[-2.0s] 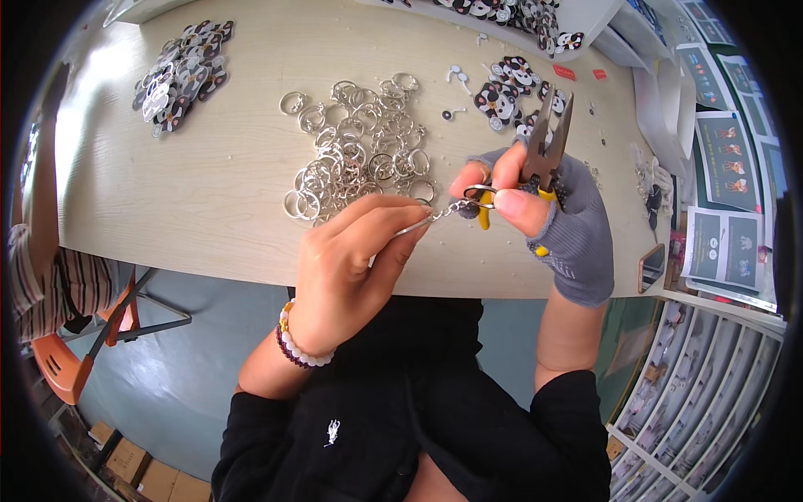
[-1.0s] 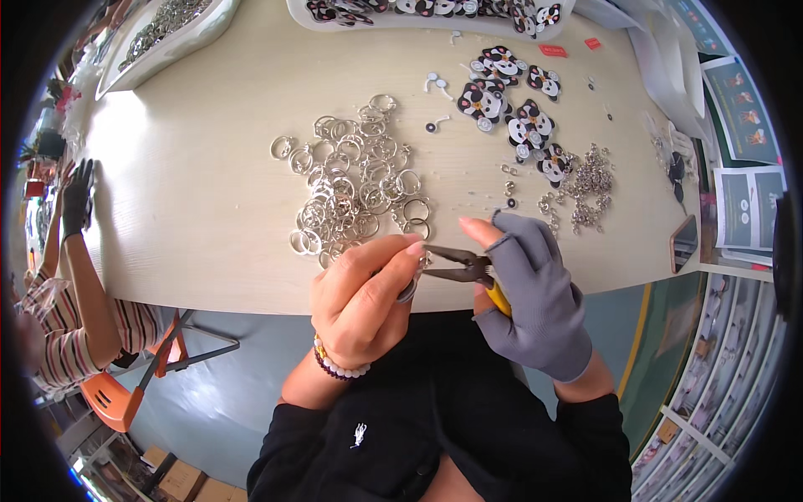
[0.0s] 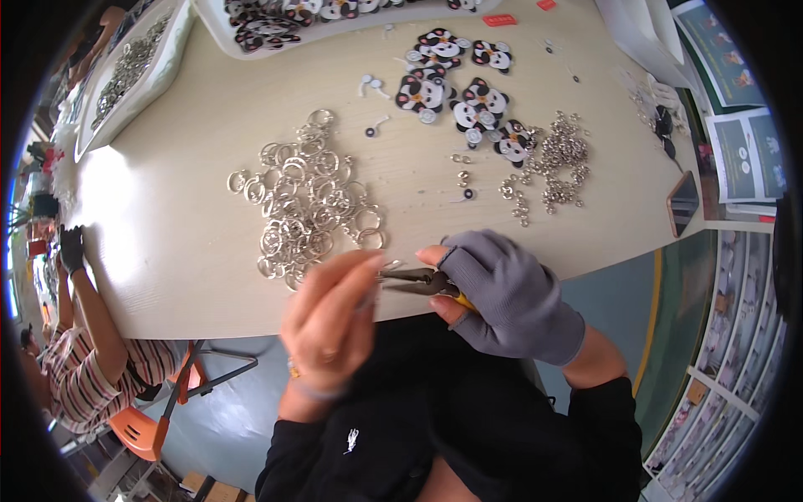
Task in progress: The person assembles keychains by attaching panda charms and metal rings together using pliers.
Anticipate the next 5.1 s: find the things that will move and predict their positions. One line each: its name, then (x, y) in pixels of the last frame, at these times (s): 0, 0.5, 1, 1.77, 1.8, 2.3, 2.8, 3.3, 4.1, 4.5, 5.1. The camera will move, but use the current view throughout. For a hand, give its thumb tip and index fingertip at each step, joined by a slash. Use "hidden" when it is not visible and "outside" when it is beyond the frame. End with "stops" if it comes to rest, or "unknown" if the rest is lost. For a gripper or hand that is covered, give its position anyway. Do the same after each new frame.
yellow-handled pliers: (437, 282) (497, 170) (449, 163) (528, 164) (525, 168) (398, 211) (433, 223) (483, 184) (493, 176) (436, 263) (429, 269)
panda charm: (366, 301) (167, 225) (167, 215) stops
panda charm: (423, 92) (423, 92) (423, 92) (445, 193) (441, 197) (278, 216) (302, 251) (373, 261) (357, 276) (358, 299) (363, 293)
metal key ring with chain: (216, 227) (166, 206) stops
metal key ring with chain: hidden hidden hidden hidden hidden hidden (381, 242) (399, 250) (380, 236) (363, 279) hidden
left hand: (364, 282)/(370, 257) (170, 227)/(144, 214) (421, 105)/(397, 61) (437, 194)/(423, 164) (435, 201)/(422, 170) (322, 208)/(329, 192) (320, 249)/(325, 231) (387, 265)/(387, 251) (361, 272)/(359, 249) (359, 289)/(354, 264) (372, 284)/(364, 270)
right hand: (445, 293)/(448, 263) (507, 184)/(510, 160) (471, 177)/(469, 151) (484, 197)/(487, 185) (484, 199)/(489, 187) (380, 239)/(393, 205) (418, 241)/(412, 224) (443, 240)/(442, 232) (482, 227)/(453, 192) (465, 285)/(421, 221) (442, 289)/(430, 249)

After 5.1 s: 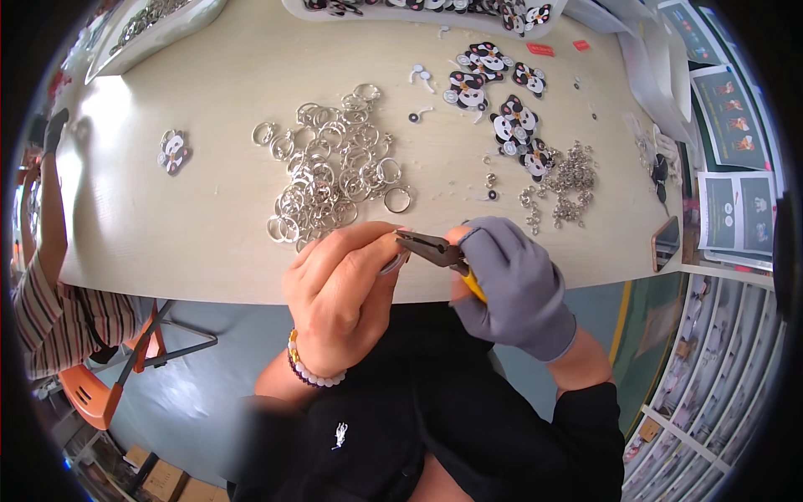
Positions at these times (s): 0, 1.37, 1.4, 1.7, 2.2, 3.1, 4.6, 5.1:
yellow-handled pliers: (449, 255) (520, 171) (529, 172) (560, 165) (534, 189) (533, 214) (462, 165) (518, 149)
panda charm: (393, 264) (177, 110) stops
panda charm: (465, 90) (457, 93) (459, 91) (469, 93) (474, 179) (470, 177) (295, 217) (370, 232)
metal key ring with chain: hidden hidden hidden hidden hidden hidden (417, 184) (450, 189)
left hand: (393, 260)/(397, 240) (457, 107)/(442, 65) (457, 108)/(441, 66) (482, 99)/(456, 105) (479, 200)/(473, 190) (486, 208)/(479, 199) (334, 209)/(335, 191) (401, 229)/(397, 215)
right hand: (456, 278)/(457, 234) (519, 188)/(525, 164) (526, 189)/(532, 164) (535, 182)/(539, 161) (510, 203)/(527, 180) (495, 221)/(504, 201) (431, 184)/(444, 180) (476, 184)/(471, 178)

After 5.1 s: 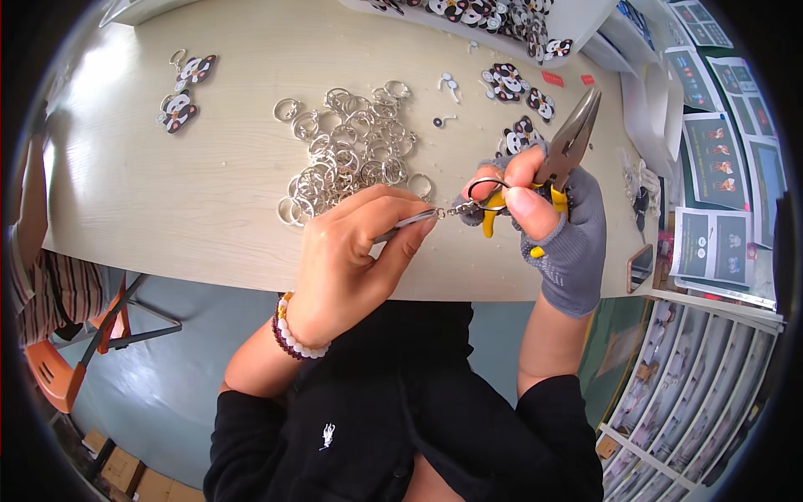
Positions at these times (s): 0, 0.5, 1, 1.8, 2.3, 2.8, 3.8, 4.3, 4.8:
yellow-handled pliers: (553, 169) (543, 175) (474, 249) (491, 261) (539, 246) (528, 253) (550, 247) (454, 213) (487, 184)
panda charm: (404, 225) (391, 225) (397, 256) (409, 271) (175, 78) stops
panda charm: (525, 137) (525, 137) (525, 137) (525, 137) (525, 137) (529, 143) (523, 232) (371, 233) (369, 229)
metal key ring with chain: (488, 195) (482, 196) (417, 231) (434, 255) hidden hidden hidden (158, 70) (158, 70)
metal key ring with chain: (419, 186) (419, 186) (419, 186) (419, 186) (419, 186) hidden hidden hidden (453, 187)
left hand: (423, 227)/(422, 213) (411, 227)/(414, 211) (396, 235)/(411, 217) (413, 261)/(428, 245) (161, 99)/(155, 58) (515, 162)/(511, 125) (512, 230)/(504, 221) (382, 235)/(390, 218) (380, 228)/(386, 209)
right hand: (512, 194)/(509, 187) (505, 197)/(500, 192) (480, 284)/(471, 209) (481, 296)/(478, 256) (532, 252)/(544, 243) (522, 264)/(536, 253) (524, 254)/(528, 252) (430, 227)/(450, 208) (468, 198)/(468, 190)

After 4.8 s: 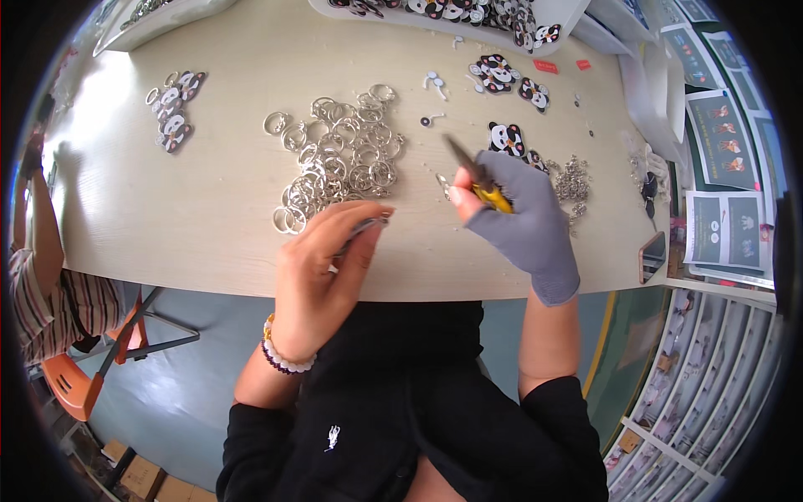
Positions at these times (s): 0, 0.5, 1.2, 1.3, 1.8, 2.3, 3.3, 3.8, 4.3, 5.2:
yellow-handled pliers: (482, 181) (552, 186) (541, 191) (538, 193) (475, 254) (465, 257) (519, 229) (530, 242) (538, 214) (399, 169)
panda charm: (361, 233) (424, 233) (414, 240) (407, 242) (412, 261) (412, 258) (237, 140) (186, 106) stops
panda charm: (506, 138) (506, 138) (506, 138) (506, 138) (506, 138) (506, 138) (506, 138) (499, 134) (496, 183) (292, 227)
metal key ring with chain: (445, 186) (488, 207) (447, 225) (426, 225) hidden hidden hidden hidden hidden hidden
left hand: (374, 232)/(379, 212) (431, 238)/(435, 225) (414, 237)/(424, 218) (406, 234)/(417, 215) (417, 245)/(427, 228) (415, 249)/(427, 234) (347, 90)/(367, 50) (491, 152)/(497, 112) (491, 145)/(489, 157) (306, 225)/(314, 208)
right hand: (463, 196)/(463, 188) (511, 213)/(506, 201) (507, 226)/(494, 205) (560, 227)/(513, 177) (485, 284)/(478, 217) (470, 286)/(472, 235) (528, 251)/(534, 225) (531, 253)/(542, 236) (505, 224)/(509, 223) (387, 190)/(414, 170)

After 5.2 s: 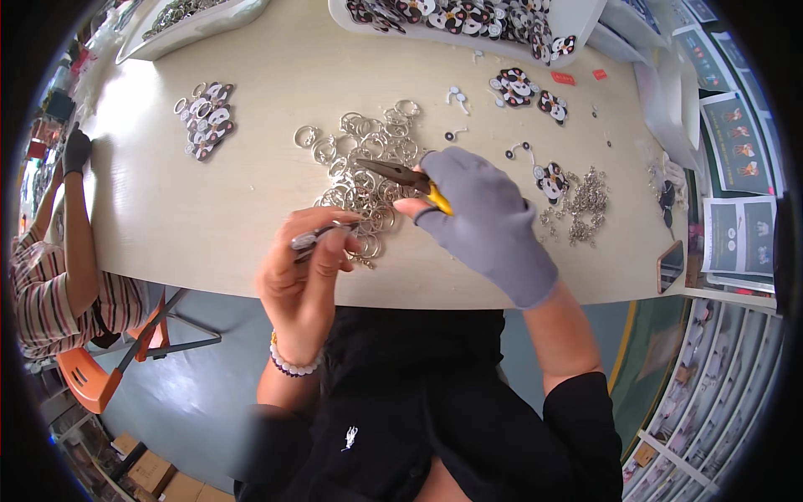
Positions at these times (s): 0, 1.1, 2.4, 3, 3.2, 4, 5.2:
yellow-handled pliers: (420, 182) (536, 196) (487, 258) (492, 263) (490, 263) (470, 269) (518, 251)
panda charm: (320, 237) (423, 246) (416, 277) (413, 276) (410, 274) (406, 284) (394, 259)
metal key ring with chain: hidden (477, 225) (435, 249) (438, 261) (437, 253) hidden (438, 236)
left hand: (333, 235)/(341, 220) (426, 247)/(430, 235) (404, 268)/(422, 240) (408, 266)/(430, 241) (410, 262)/(430, 236) (428, 267)/(430, 244) (414, 247)/(418, 221)
right hand: (409, 201)/(435, 182) (497, 232)/(491, 222) (491, 271)/(489, 234) (492, 278)/(493, 248) (496, 276)/(496, 246) (465, 284)/(474, 234) (493, 252)/(498, 242)

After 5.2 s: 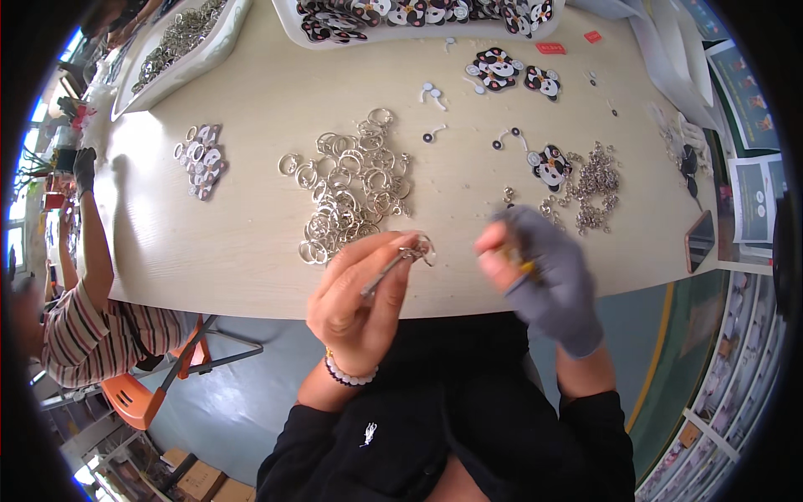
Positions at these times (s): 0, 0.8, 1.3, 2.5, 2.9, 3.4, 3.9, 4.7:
yellow-handled pliers: (514, 254) (555, 220) (560, 228) (587, 199) (505, 179) (439, 197) (535, 205) (523, 220)
panda charm: (386, 272) (208, 156) (208, 156) (208, 156) hidden hidden hidden hidden
panda charm: (551, 166) (551, 166) (547, 165) (530, 192) (407, 192) (307, 223) (424, 253) (422, 264)
metal key ring with chain: hidden hidden hidden hidden hidden (394, 197) (478, 237) (432, 249)
left hand: (402, 260)/(398, 235) (536, 150)/(550, 114) (530, 178)/(541, 137) (518, 178)/(530, 171) (431, 197)/(442, 175) (320, 217)/(329, 196) (425, 260)/(427, 247) (405, 268)/(416, 241)
right hand: (485, 258)/(492, 245) (563, 237)/(570, 223) (559, 240)/(572, 228) (553, 206)/(556, 207) (450, 186)/(473, 174) (427, 213)/(438, 204) (494, 250)/(492, 237) (478, 249)/(491, 226)

